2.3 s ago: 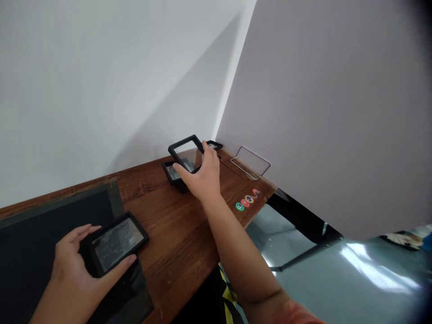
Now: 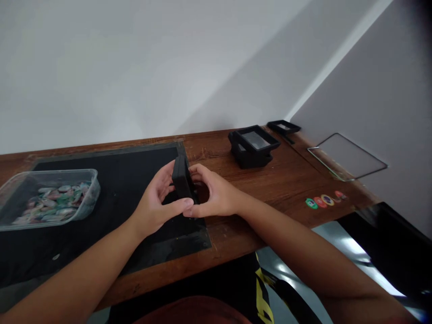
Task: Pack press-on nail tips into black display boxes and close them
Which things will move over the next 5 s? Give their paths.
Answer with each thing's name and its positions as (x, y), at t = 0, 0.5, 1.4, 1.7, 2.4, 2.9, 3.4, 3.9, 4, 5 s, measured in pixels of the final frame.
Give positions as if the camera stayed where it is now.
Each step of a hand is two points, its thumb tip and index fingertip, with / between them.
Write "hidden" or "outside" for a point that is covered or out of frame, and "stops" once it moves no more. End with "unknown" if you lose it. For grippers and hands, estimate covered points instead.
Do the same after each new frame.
black display box: (184, 180) (186, 186) (192, 194) (189, 193) (192, 205) (198, 184) (200, 179) (187, 186) (189, 192) (191, 195)
left hand: (193, 199)/(181, 161) (199, 203)/(181, 164) (198, 215)/(191, 180) (199, 211)/(189, 180) (199, 231)/(190, 188) (202, 210)/(182, 167) (199, 203)/(171, 165) (200, 206)/(173, 165) (203, 211)/(181, 169) (201, 216)/(185, 175)
right hand: (182, 218)/(182, 178) (189, 225)/(183, 184) (191, 232)/(182, 188) (190, 240)/(177, 192) (198, 250)/(182, 196) (193, 219)/(177, 178) (198, 207)/(181, 163) (194, 228)/(182, 172) (196, 229)/(181, 173) (203, 232)/(182, 176)

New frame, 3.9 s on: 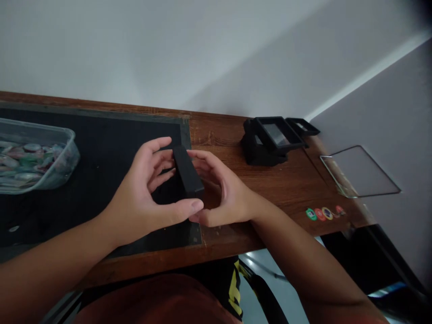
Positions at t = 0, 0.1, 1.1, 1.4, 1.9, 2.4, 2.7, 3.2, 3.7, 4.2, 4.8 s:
black display box: (187, 174) (187, 181) (189, 185) (193, 185) (185, 164) (189, 166) (187, 165) (192, 153) (196, 156) (197, 161) (198, 164)
left hand: (199, 202)/(173, 143) (201, 207)/(182, 150) (198, 212)/(186, 159) (192, 204)/(186, 153) (158, 192)/(172, 144) (177, 190)/(183, 150) (180, 169)/(172, 151) (183, 168)/(167, 149) (185, 171)/(169, 152) (185, 175)/(173, 155) (187, 180)/(175, 157)
right hand: (187, 225)/(183, 154) (189, 225)/(182, 156) (196, 230)/(182, 160) (205, 220)/(183, 157) (227, 145)/(196, 149) (212, 144)/(208, 149) (203, 156)/(211, 144) (196, 168)/(196, 158) (202, 175)/(202, 160) (208, 181)/(203, 164) (203, 180)/(202, 169)

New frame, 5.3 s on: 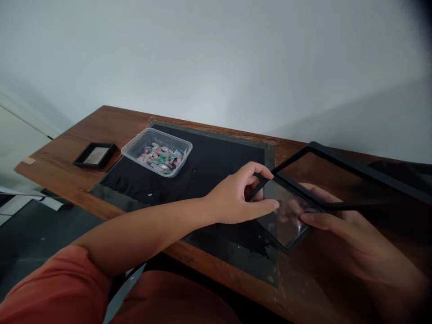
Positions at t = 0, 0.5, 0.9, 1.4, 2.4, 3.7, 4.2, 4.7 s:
black display box: (295, 193) (286, 189) (276, 191) (275, 193) (281, 190) stops
pale grey nail tip: hidden hidden hidden hidden hidden (278, 203) (269, 194) (269, 194)
left hand: (282, 207)/(270, 180) (269, 204)/(264, 183) (252, 193)/(258, 180) (173, 166)/(171, 158) (237, 203)/(261, 177) (240, 207)/(246, 198) (256, 228)/(250, 226) unknown
right hand: (292, 211)/(289, 195) (288, 196)/(289, 183) (289, 197)/(289, 190) (300, 189)/(301, 187) (334, 198)/(391, 174) (280, 208)/(283, 220) (275, 202)/(269, 203) (288, 207)/(290, 188)

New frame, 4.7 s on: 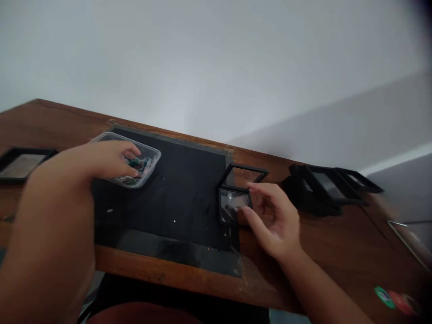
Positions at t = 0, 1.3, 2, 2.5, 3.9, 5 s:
green nail tip: hidden (161, 132) (236, 206) (238, 210) (232, 210) (241, 222)
right hand: (244, 205)/(244, 189) (251, 208)/(256, 192) (240, 218)/(241, 209) (245, 214)/(245, 214) (232, 217)/(230, 205) (239, 234)/(242, 227)

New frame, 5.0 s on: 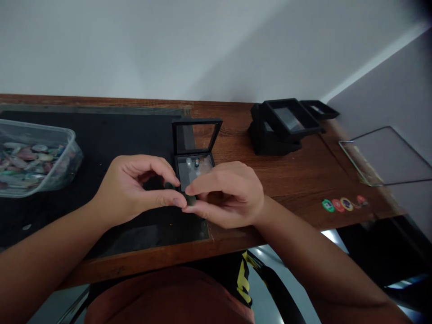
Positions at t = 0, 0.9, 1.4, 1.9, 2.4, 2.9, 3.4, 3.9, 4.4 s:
green nail tip: (184, 193) (175, 177) (180, 184) (182, 185) (183, 179) (185, 184) (210, 159) (204, 164) (203, 164)
left hand: (190, 201)/(177, 189) (175, 175)/(178, 171) (181, 180)/(170, 187) (176, 180)/(175, 194) (174, 183)/(183, 184) (176, 192)/(187, 194) (182, 198)/(184, 190) (174, 209)/(182, 204) (173, 212)/(174, 211)
right hand: (183, 207)/(186, 198) (192, 183)/(193, 174) (184, 192)/(184, 184) (182, 194)/(186, 187) (182, 200)/(178, 179) (181, 203)/(177, 181) (208, 168)/(200, 156) (207, 172)/(198, 161) (206, 171)/(199, 158)

